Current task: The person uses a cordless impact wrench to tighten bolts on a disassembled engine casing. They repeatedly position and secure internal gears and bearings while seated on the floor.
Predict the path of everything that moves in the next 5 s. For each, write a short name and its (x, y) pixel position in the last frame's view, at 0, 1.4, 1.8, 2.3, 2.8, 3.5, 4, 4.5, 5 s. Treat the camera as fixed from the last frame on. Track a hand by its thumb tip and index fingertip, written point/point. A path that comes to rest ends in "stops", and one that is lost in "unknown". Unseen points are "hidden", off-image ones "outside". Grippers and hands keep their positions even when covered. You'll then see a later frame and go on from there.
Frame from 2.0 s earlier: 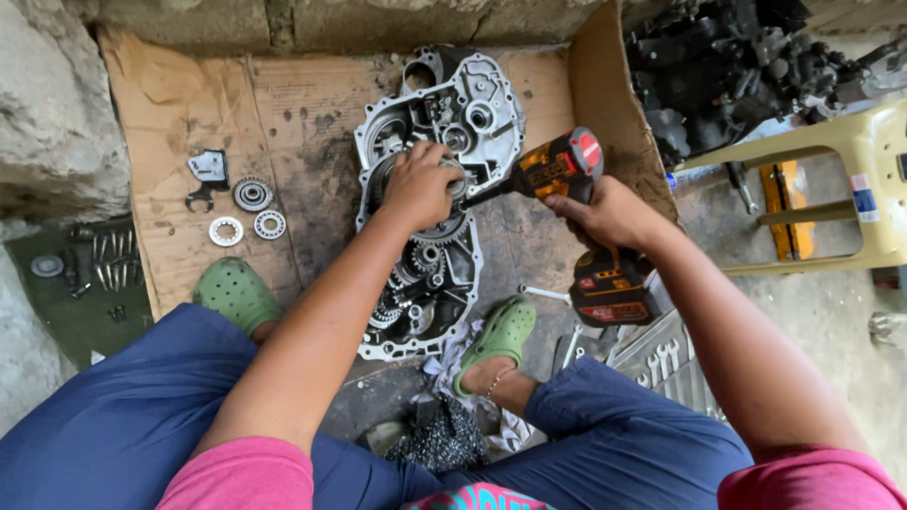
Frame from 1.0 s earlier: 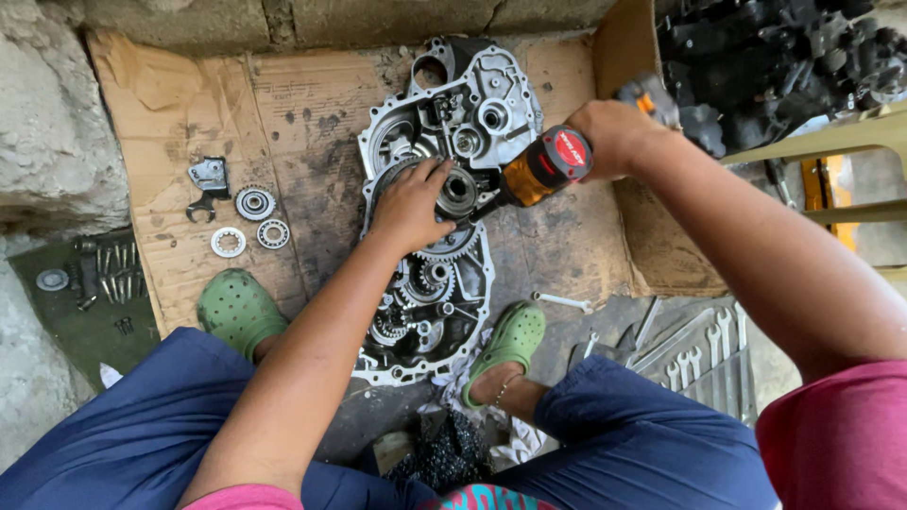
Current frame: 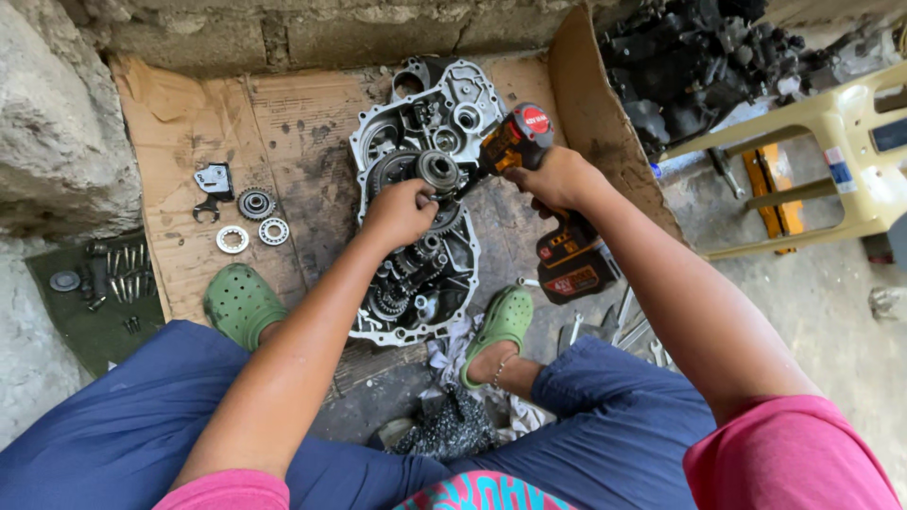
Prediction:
orange and black cordless impact wrench: (541, 187) (535, 203) (538, 194) (628, 191) (617, 269) (614, 226) (625, 262) (617, 264) (611, 270)
left hand: (434, 199)/(431, 187) (448, 244)/(420, 259) (437, 242)/(420, 247) (482, 187)/(484, 126) (437, 199)/(419, 196) (474, 140)/(462, 127) (460, 168)/(455, 131) (402, 121)/(393, 100) (414, 125)/(406, 106)
right hand: (509, 172)/(528, 190) (500, 187)/(514, 197) (508, 183)/(518, 194) (603, 178)/(600, 190) (593, 288)/(583, 250) (583, 226)/(574, 221) (594, 264)/(588, 257) (586, 264)/(588, 256) (579, 270)/(580, 263)

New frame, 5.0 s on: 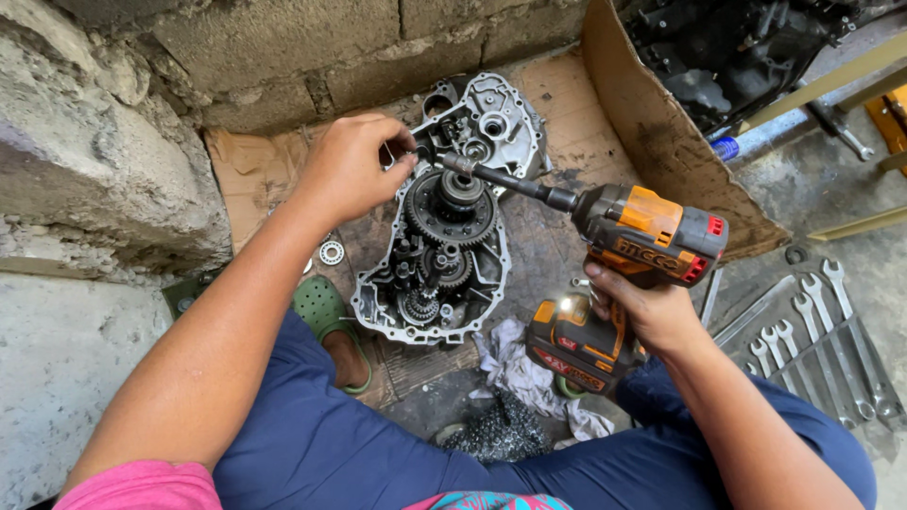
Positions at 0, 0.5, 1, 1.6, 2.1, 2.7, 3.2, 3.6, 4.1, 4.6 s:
orange and black cordless impact wrench: (626, 269) (618, 274) (619, 277) (614, 276) (609, 289) (613, 288) (658, 254) (646, 261) (661, 265) (667, 270)
left hand: (411, 161)/(404, 146) (420, 181)/(423, 158) (438, 194)/(446, 165) (437, 195)/(444, 174) (425, 206)/(446, 184) (445, 223)/(452, 203) (476, 215)/(468, 206) (465, 210)/(452, 207) (493, 185)/(490, 178) (534, 162)/(510, 160)
right hand: (591, 272)/(594, 265) (583, 282)/(581, 273) (589, 280)/(584, 275) (591, 285)/(590, 272) (582, 301)/(582, 293) (583, 300)/(582, 288) (638, 281)/(636, 265) (622, 283)/(620, 275) (625, 281)/(626, 274) (637, 278)/(634, 269)

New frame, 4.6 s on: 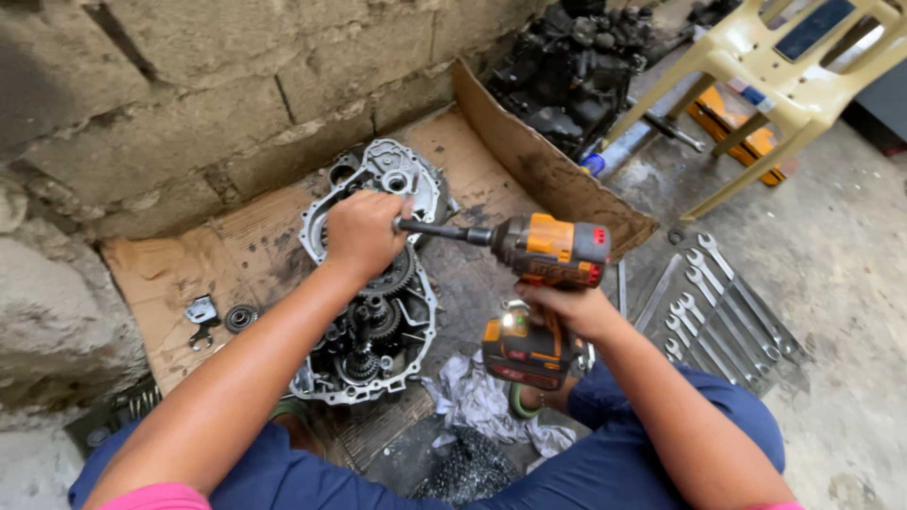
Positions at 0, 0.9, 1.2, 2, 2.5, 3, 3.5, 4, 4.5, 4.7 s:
orange and black cordless impact wrench: (546, 280) (472, 221) (458, 211) (451, 219) (450, 220) (454, 220) (451, 224) (497, 203) (474, 215) (488, 214)
left hand: (413, 214)/(392, 217) (385, 257)/(396, 236) (388, 250)/(388, 234) (381, 237)/(381, 239) (381, 239)/(382, 242) stops
right hand: (524, 293)/(521, 286) (448, 240)/(457, 234) (450, 236)/(458, 232) (457, 240)/(454, 231) (457, 241)/(446, 233) (466, 236)/(460, 227) (461, 246)/(459, 233) (490, 232)/(475, 220) (473, 243)/(458, 233) (492, 239)/(482, 229)

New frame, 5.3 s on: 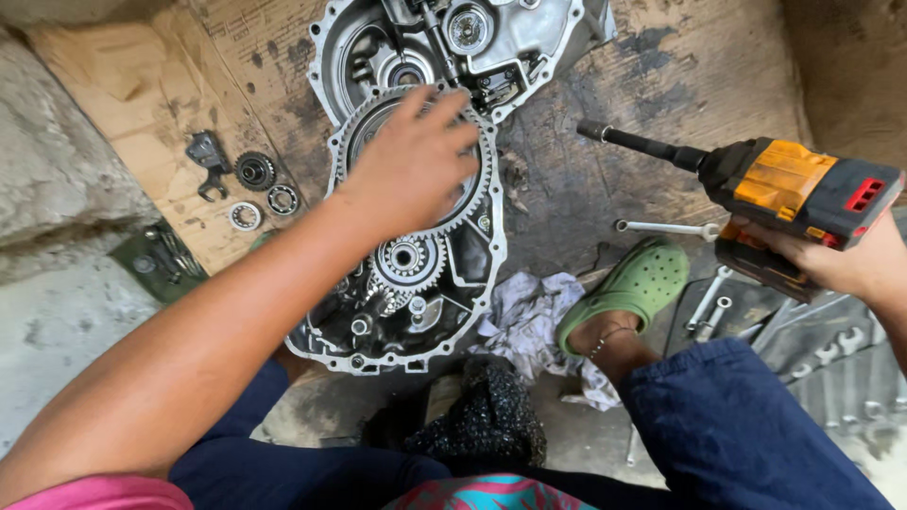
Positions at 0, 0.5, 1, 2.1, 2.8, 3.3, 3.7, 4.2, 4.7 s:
orange and black cordless impact wrench: (779, 205) (773, 217) (696, 178) (581, 175) (557, 177) (550, 161) (558, 154) (521, 152) (567, 166)
left hand: (451, 189)/(454, 172) (466, 179)/(462, 178) (444, 117)/(438, 93) (455, 95)/(458, 101) (452, 88)/(450, 93) (456, 91)/(453, 98) (456, 97)/(457, 104) (446, 85)/(453, 108) (449, 87)/(454, 92)
right hand: (748, 234)/(743, 205) (738, 253)/(738, 216) (664, 238)/(659, 191) (533, 230)/(528, 183) (513, 228)/(508, 174) (529, 226)/(518, 179) (542, 219)/(537, 182) (595, 191)/(571, 149) (596, 219)/(598, 180)

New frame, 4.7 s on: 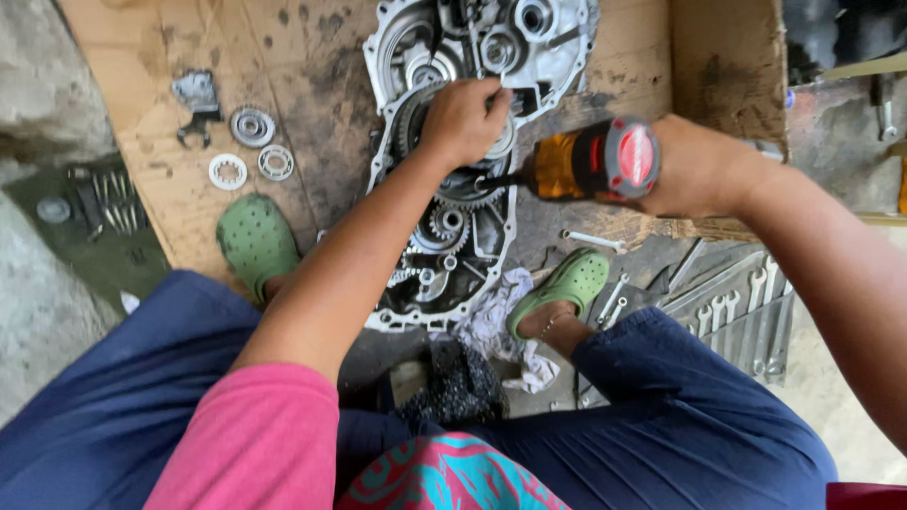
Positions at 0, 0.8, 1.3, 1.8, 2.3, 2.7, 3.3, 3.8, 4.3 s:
orange and black cordless impact wrench: (602, 163) (760, 228) (707, 274) (717, 272) (679, 257) (672, 230) (651, 189) (628, 174) (637, 200)
left hand: (512, 88)/(502, 94) (536, 81)/(527, 102) (499, 259)/(494, 214) (498, 218)/(492, 177) (467, 148)/(453, 128) (513, 106)/(492, 85) (514, 113)/(501, 102) stops
right hand: (620, 202)/(621, 177) (722, 251)/(721, 230) (694, 262)/(683, 250) (686, 263)/(704, 234) (648, 248)/(652, 234) (628, 240)/(620, 209) (599, 202)/(617, 208) (640, 206)/(636, 186) (580, 215)/(570, 191)

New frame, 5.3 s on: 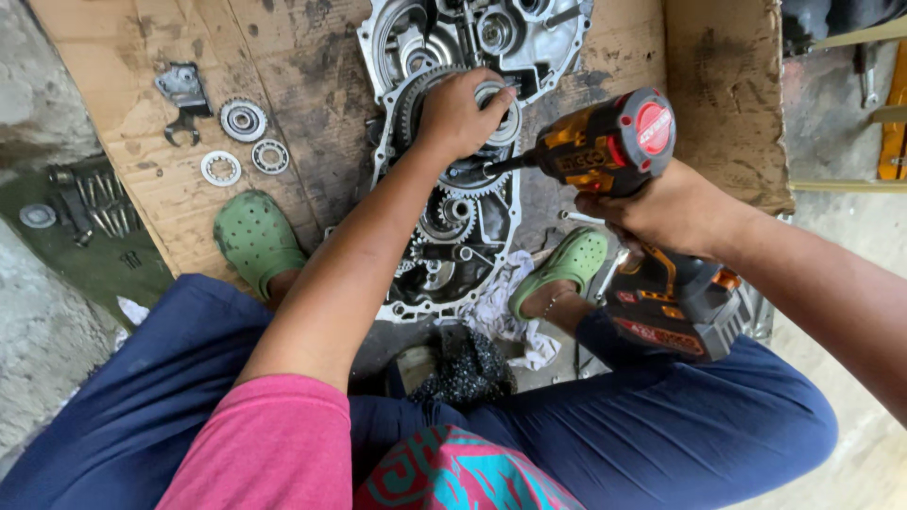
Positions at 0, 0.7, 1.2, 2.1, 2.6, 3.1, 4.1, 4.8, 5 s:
orange and black cordless impact wrench: (641, 198) (641, 203) (645, 214) (774, 268) (757, 314) (784, 305) (764, 276) (831, 249) (885, 272)
large ring gear with bearing hub: (455, 132) (455, 132) (455, 132) (471, 136) (478, 125) stops
left hand: (514, 94)/(500, 85) (508, 91)/(494, 82) (506, 91)/(491, 83) (475, 114)/(448, 69) (442, 183)/(458, 162) (444, 168)/(444, 156) (426, 192)/(412, 158) (439, 134)/(426, 117) (434, 133)/(420, 111)
right hand: (581, 207)/(580, 201) (580, 206)/(593, 215) (591, 216)/(610, 231) (788, 256)/(742, 243) (808, 278)/(774, 275) (836, 264)/(782, 250) (756, 250)/(720, 240) (845, 218)/(807, 206) outside/(872, 222)

